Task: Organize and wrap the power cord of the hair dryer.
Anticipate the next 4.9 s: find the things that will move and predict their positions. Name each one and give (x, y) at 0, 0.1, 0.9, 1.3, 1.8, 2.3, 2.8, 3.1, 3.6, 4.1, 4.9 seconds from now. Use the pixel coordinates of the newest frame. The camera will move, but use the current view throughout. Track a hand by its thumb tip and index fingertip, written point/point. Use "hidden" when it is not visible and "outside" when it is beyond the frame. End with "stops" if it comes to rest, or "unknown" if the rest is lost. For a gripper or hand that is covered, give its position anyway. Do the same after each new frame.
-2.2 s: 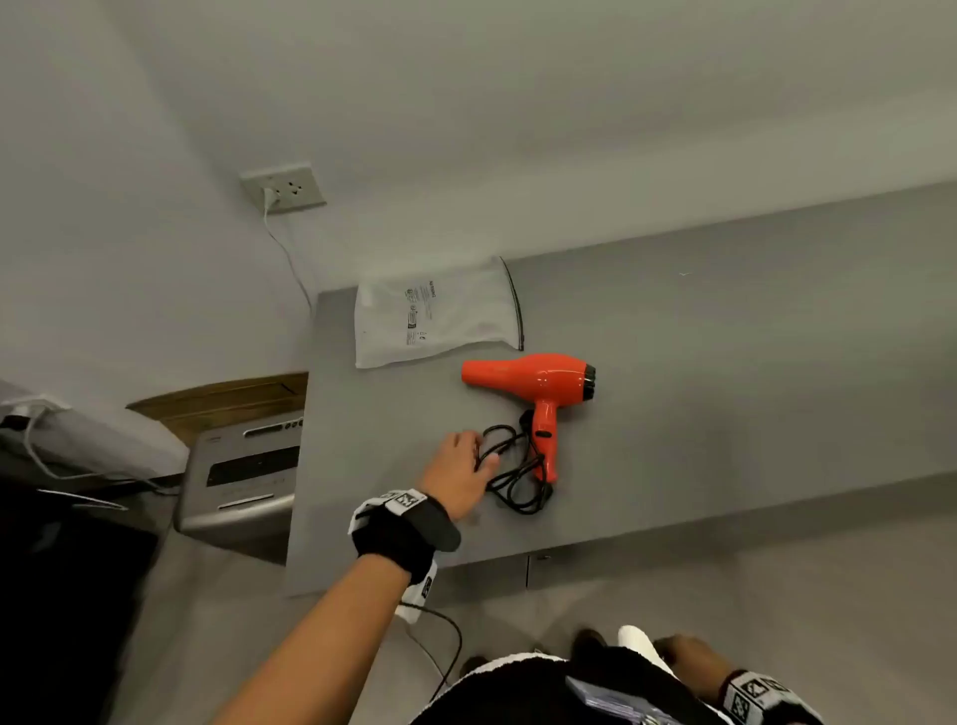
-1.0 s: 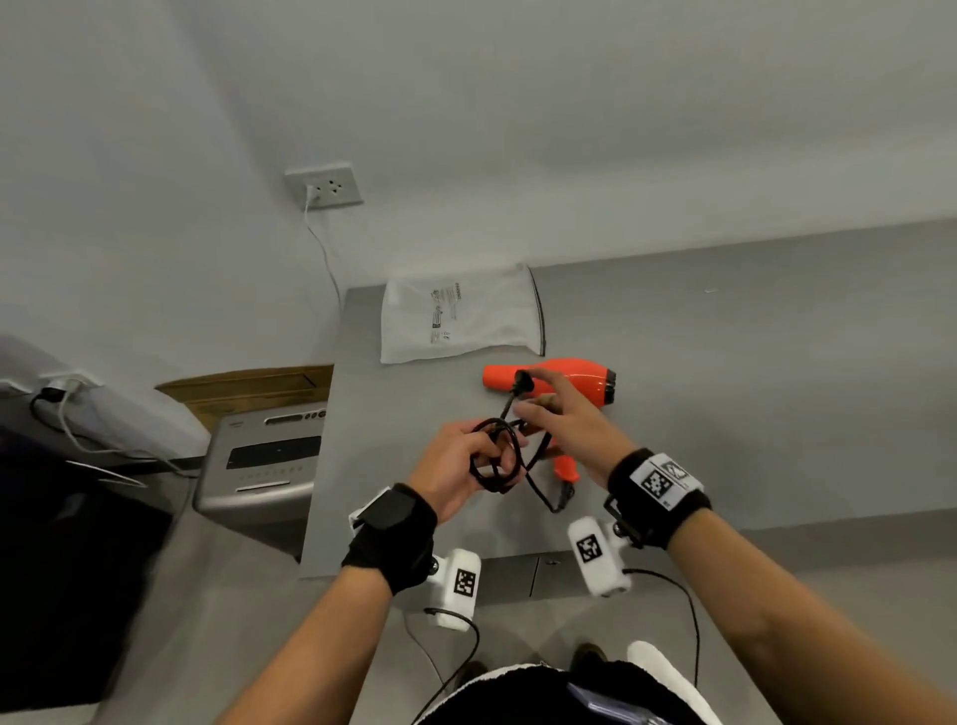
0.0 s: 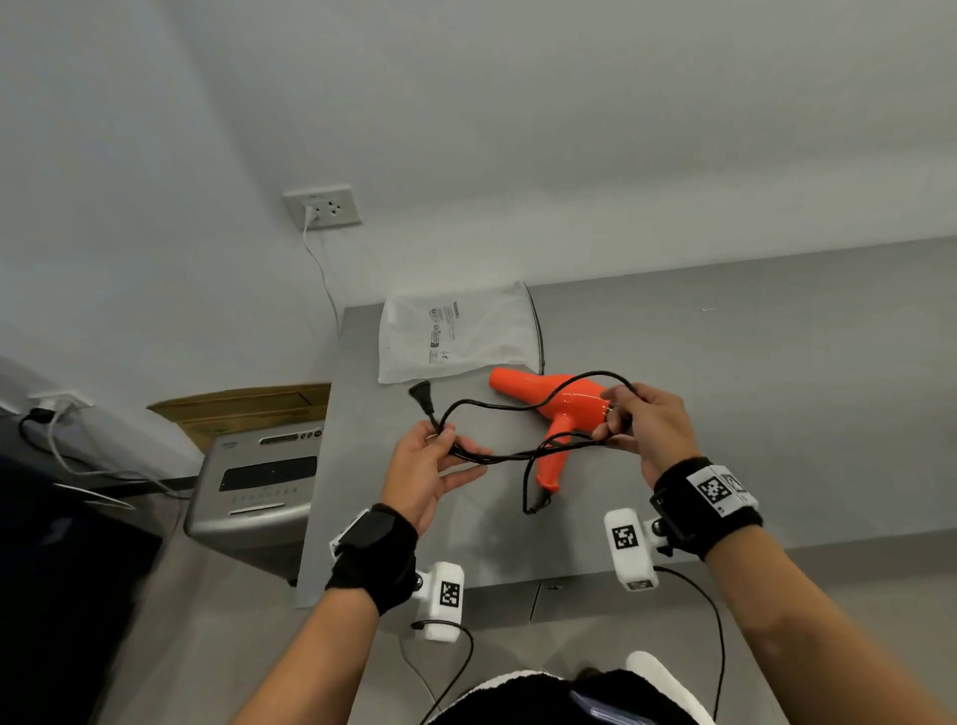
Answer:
orange hair dryer: (565, 401) (568, 400) (565, 401) (565, 392) (559, 395) (569, 396) (573, 383) (558, 387) (566, 394) (564, 408) (534, 389)
black power cord: (523, 448) (523, 444) (501, 439) (493, 432) (473, 484) (471, 409) (527, 406) (522, 440) (542, 418) (539, 434) (519, 490)
left hand: (451, 431)/(457, 432) (447, 428)/(452, 427) (479, 414)/(498, 434) (375, 393)/(392, 402) (436, 372)/(447, 393) (448, 356)/(470, 372) (503, 437)/(513, 439) (495, 432)/(514, 438) (491, 419)/(500, 433) (501, 423)/(519, 430) (489, 451)/(487, 464)
right hand: (619, 391)/(603, 397) (629, 394)/(612, 399) (504, 454)/(504, 450) (639, 409)/(633, 409) (594, 413)/(585, 408) (473, 465)/(479, 456) (536, 409)/(529, 418) (560, 424)/(562, 394) (620, 345)/(614, 363) (644, 394)/(641, 362) (533, 405)/(533, 419)

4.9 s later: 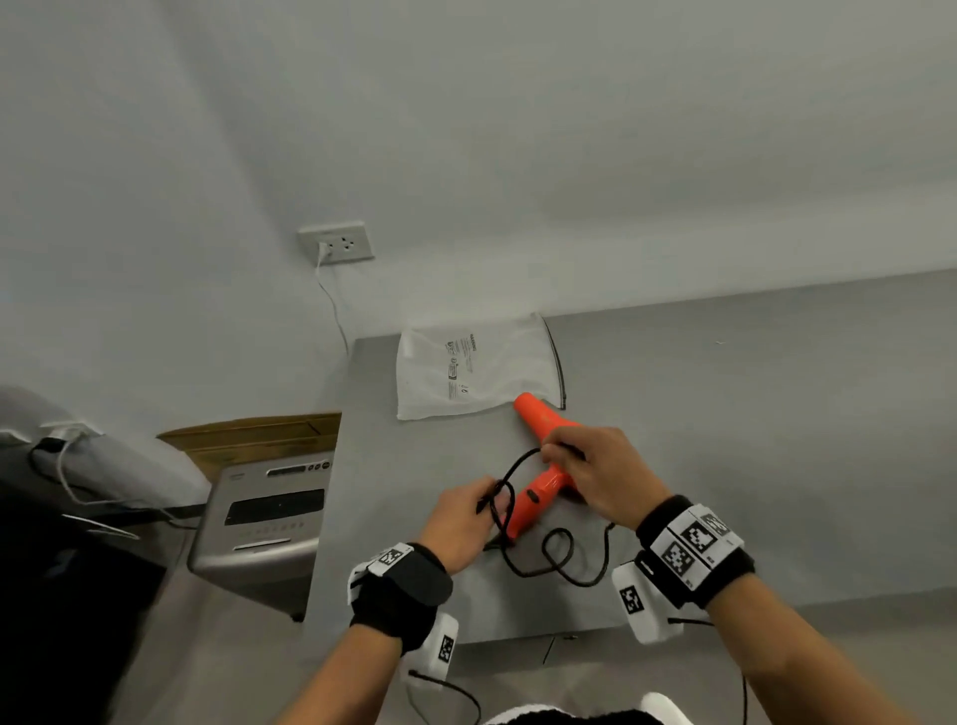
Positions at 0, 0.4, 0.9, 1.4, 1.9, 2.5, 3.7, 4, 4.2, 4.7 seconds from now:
orange hair dryer: (550, 433) (570, 454) (575, 452) (585, 443) (572, 467) (541, 525) (519, 524) (519, 522) (524, 523) (521, 536)
black power cord: (535, 541) (540, 558) (546, 550) (529, 485) (548, 379) (585, 425) (538, 456) (570, 437) (568, 463) (567, 475)
left hand: (503, 496)/(501, 510) (522, 501)/(531, 485) (464, 484)/(473, 463) (494, 445)/(504, 417) (518, 450)/(532, 468) (516, 418)/(533, 430) (540, 398)/(562, 384) (536, 413)/(565, 425) (553, 410)/(548, 456) (558, 426)/(534, 502)
right hand: (549, 450)/(550, 467) (587, 409)/(584, 430) (718, 411)/(703, 417) (544, 529)/(546, 521) (607, 382)/(606, 389) (626, 418)/(607, 380) (542, 457)/(545, 457) (584, 417)/(571, 382) (557, 428)/(543, 412) (551, 422)/(538, 422)

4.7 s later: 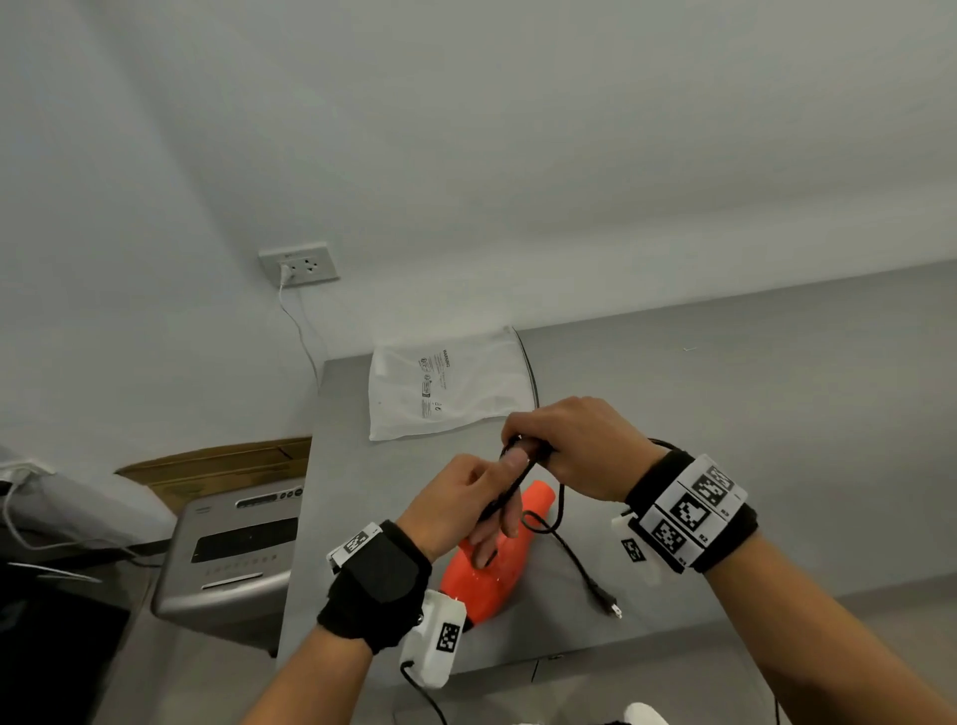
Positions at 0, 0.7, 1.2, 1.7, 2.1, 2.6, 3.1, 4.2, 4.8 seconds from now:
black power cord: (538, 501) (561, 433) (493, 458) (516, 463) (530, 439) (537, 463) (487, 455) (518, 462) (509, 453)
left hand: (526, 452)/(507, 530) (513, 456)/(501, 495) (503, 420)/(536, 410) (514, 437)/(533, 413) (531, 441)/(495, 481) (518, 448)/(510, 491) (484, 414)/(507, 441) (508, 446)/(502, 472) (481, 424)/(485, 454)
right hand: (521, 446)/(508, 446) (598, 400)/(596, 404) (506, 474)/(509, 495) (569, 429)/(566, 426) (555, 447)/(510, 414) (550, 449)/(546, 457) (499, 503)/(506, 513) (539, 451)/(555, 464) (568, 509)/(574, 521)

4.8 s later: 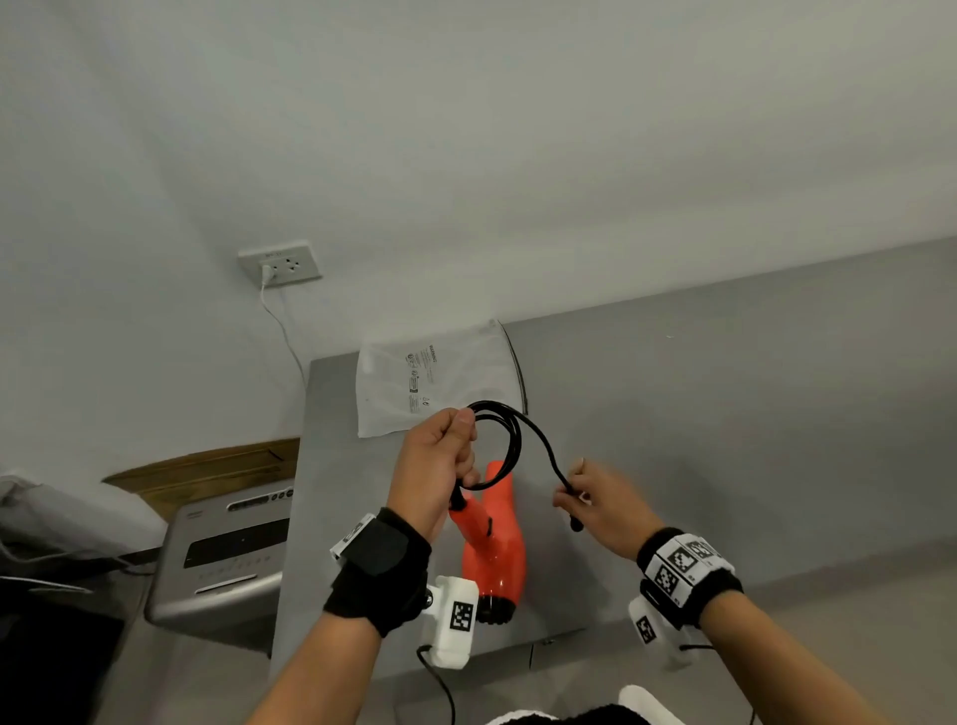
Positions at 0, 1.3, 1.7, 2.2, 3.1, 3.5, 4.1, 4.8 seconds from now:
orange hair dryer: (493, 547) (493, 550) (487, 552) (493, 550) (482, 533) (476, 516) (481, 520) (488, 531)
black power cord: (495, 441) (480, 454) (478, 454) (489, 443) (465, 434) (449, 425) (472, 417) (493, 424)
left hand: (465, 413)/(471, 442) (451, 418)/(458, 441) (451, 413)/(455, 442) (467, 409)/(474, 437) (432, 395)/(447, 418) (411, 386)/(429, 406) (433, 383)/(455, 403) (479, 395)/(505, 411)
right hand: (555, 494)/(562, 507) (544, 449)/(549, 469) (634, 419)/(632, 439) (496, 454)/(497, 454) (524, 561)/(530, 568) (580, 598)/(591, 600) (517, 476)/(509, 480) (486, 433)/(498, 419)

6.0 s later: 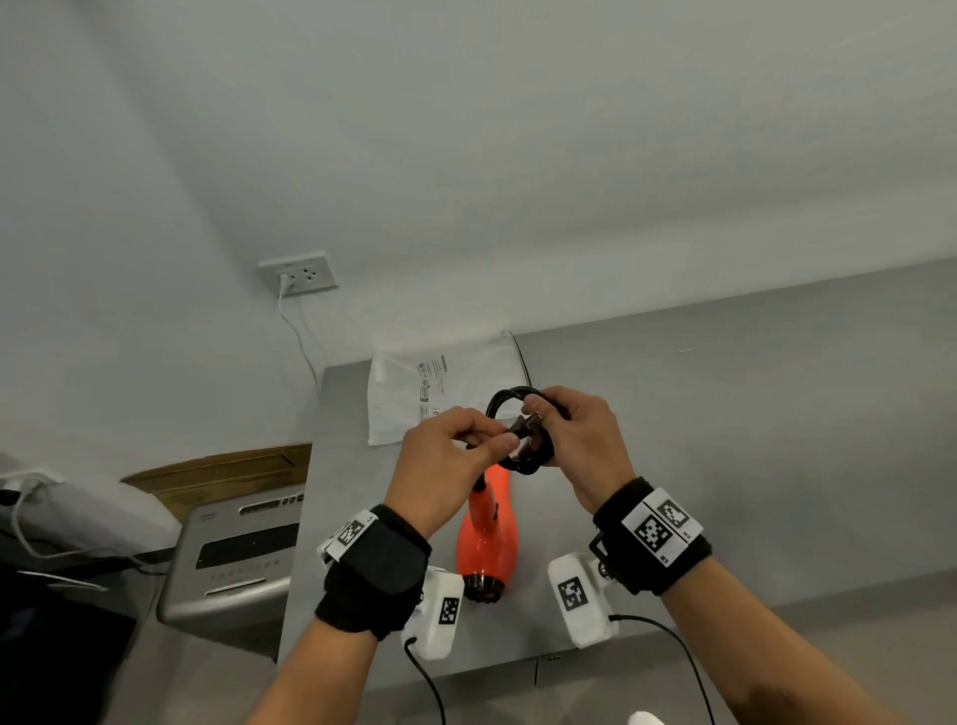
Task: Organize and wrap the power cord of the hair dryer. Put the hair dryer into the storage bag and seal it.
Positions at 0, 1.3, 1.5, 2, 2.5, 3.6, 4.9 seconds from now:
orange hair dryer: (487, 535) (496, 544) (517, 538) (544, 532) (559, 534) (582, 509) (582, 509)
black power cord: (520, 428) (524, 430) (560, 432) (642, 481) (640, 493) (688, 479) (688, 479)
left hand: (513, 438)/(507, 435) (517, 417)/(512, 386) (558, 414)/(559, 387) (531, 555)/(526, 500) (548, 577)/(535, 505) (458, 463)/(462, 450) unknown
right hand: (531, 399)/(521, 410) (534, 442)/(544, 403) (543, 443)/(552, 407) (651, 493)/(662, 478) (635, 507)/(645, 482) (663, 641)/(657, 647) unknown

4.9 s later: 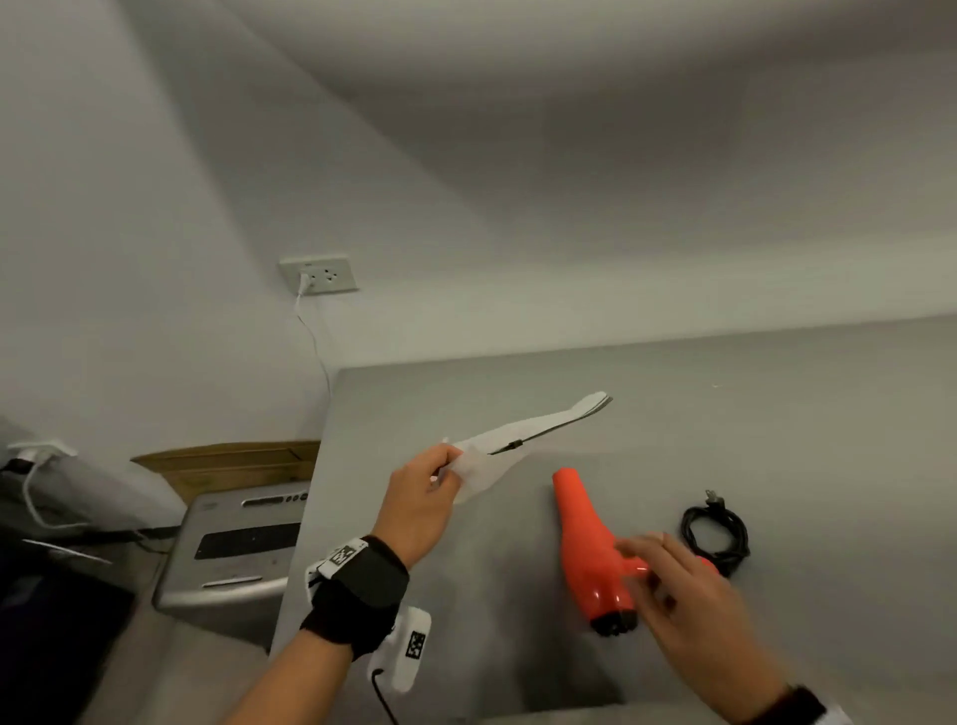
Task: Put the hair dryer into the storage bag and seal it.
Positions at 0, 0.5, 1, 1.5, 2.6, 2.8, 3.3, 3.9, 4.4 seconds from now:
orange hair dryer: (595, 559) (595, 559) (595, 559) (595, 559) (595, 559) (595, 559) (599, 570) (613, 495) (572, 485)
black power cord: (715, 535) (715, 535) (715, 535) (715, 535) (715, 535) (715, 535) (719, 524) (700, 617) (649, 707)
white zip storage bag: hidden (445, 526) (458, 519) (476, 495) (529, 543) (541, 534) (494, 522) (444, 488) (439, 456)

